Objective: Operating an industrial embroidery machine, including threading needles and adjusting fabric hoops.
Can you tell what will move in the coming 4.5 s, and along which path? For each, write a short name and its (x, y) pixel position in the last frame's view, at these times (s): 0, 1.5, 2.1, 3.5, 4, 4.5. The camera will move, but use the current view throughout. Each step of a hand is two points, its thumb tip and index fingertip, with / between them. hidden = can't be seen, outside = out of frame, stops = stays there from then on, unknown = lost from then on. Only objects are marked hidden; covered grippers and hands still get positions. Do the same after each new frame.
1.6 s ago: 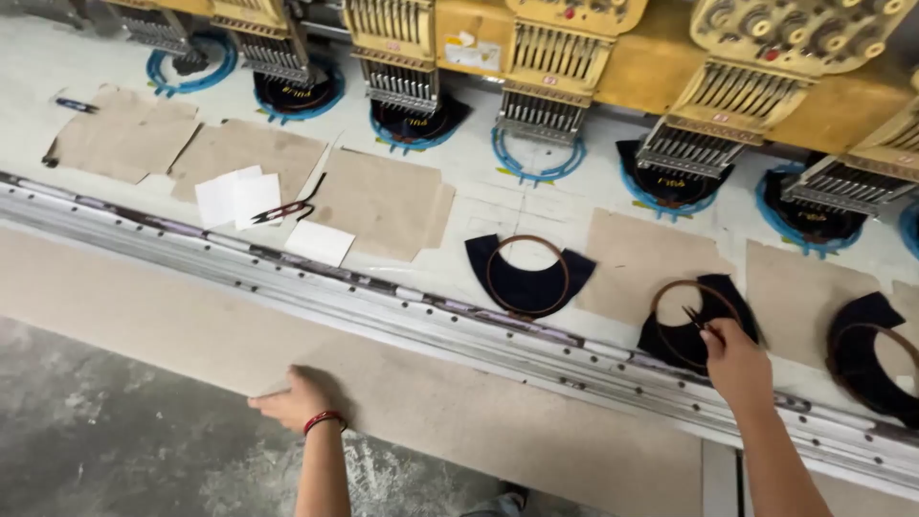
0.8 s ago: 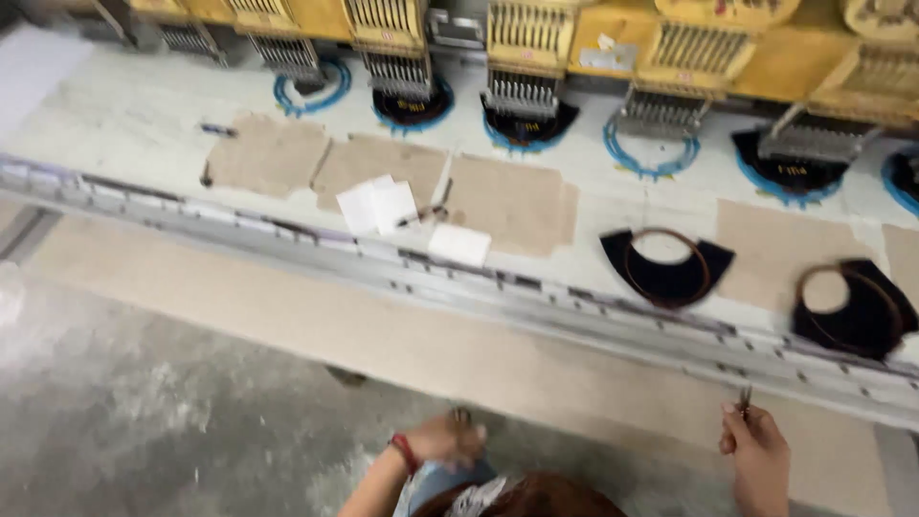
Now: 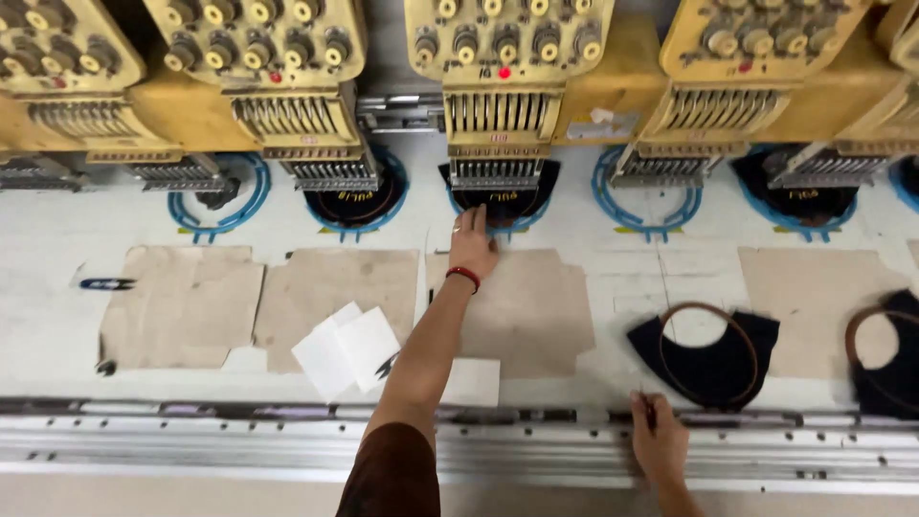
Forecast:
red-handled thread snips: (648, 411) (643, 410) (642, 408) (636, 405) (544, 304) (512, 274)
yellow embroidery thread: hidden hidden hidden (503, 206) (488, 217) (490, 220)
left hand: (491, 239)/(485, 204) (498, 184)/(498, 170) (492, 167)/(495, 166) (490, 255)/(508, 255) (493, 257)/(494, 253) (493, 255)/(494, 252)
right hand: (636, 396)/(639, 405) (632, 405)/(639, 414) (631, 404)/(638, 413) (620, 402)/(628, 414) (534, 312)/(536, 301) (507, 278)/(502, 271)

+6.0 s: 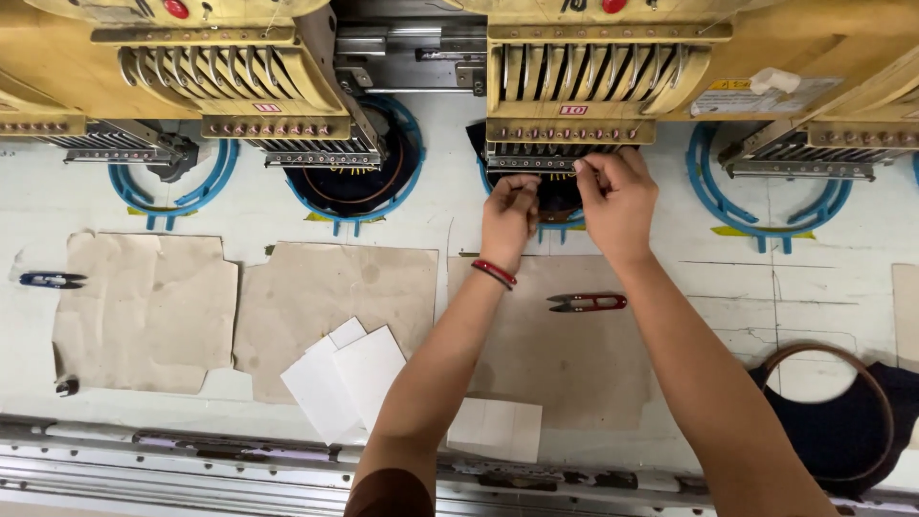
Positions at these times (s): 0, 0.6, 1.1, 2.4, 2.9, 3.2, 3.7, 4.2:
left hand: (531, 189)/(539, 184) (542, 173)/(548, 174) (539, 207)/(544, 204) (538, 190)/(549, 166) (538, 192)/(549, 166) stops
right hand: (583, 159)/(583, 166) (564, 164)/(565, 169) (562, 205)/(554, 202) (554, 176)/(553, 178) stops

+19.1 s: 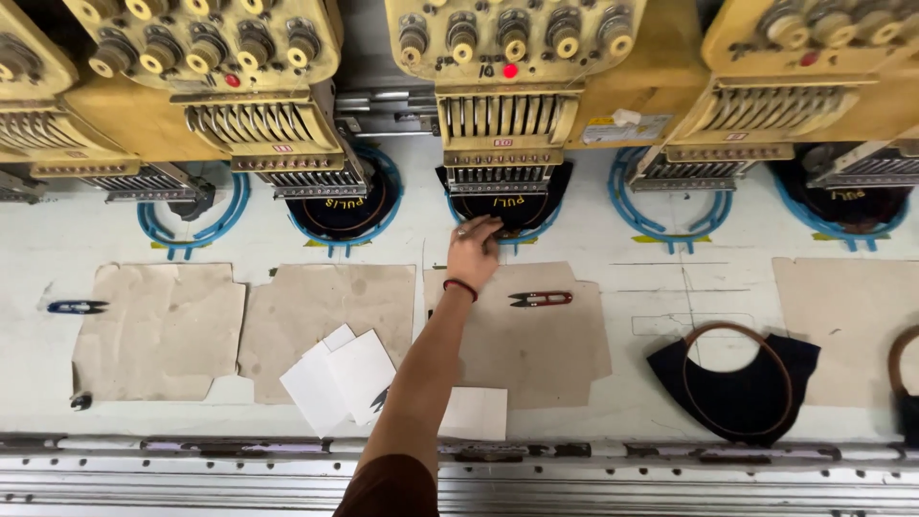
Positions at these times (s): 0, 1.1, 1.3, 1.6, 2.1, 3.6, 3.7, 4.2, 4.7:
left hand: (491, 241)/(503, 225) outside outside outside outside outside outside outside outside
right hand: outside/(665, 466) outside outside outside outside outside outside outside outside

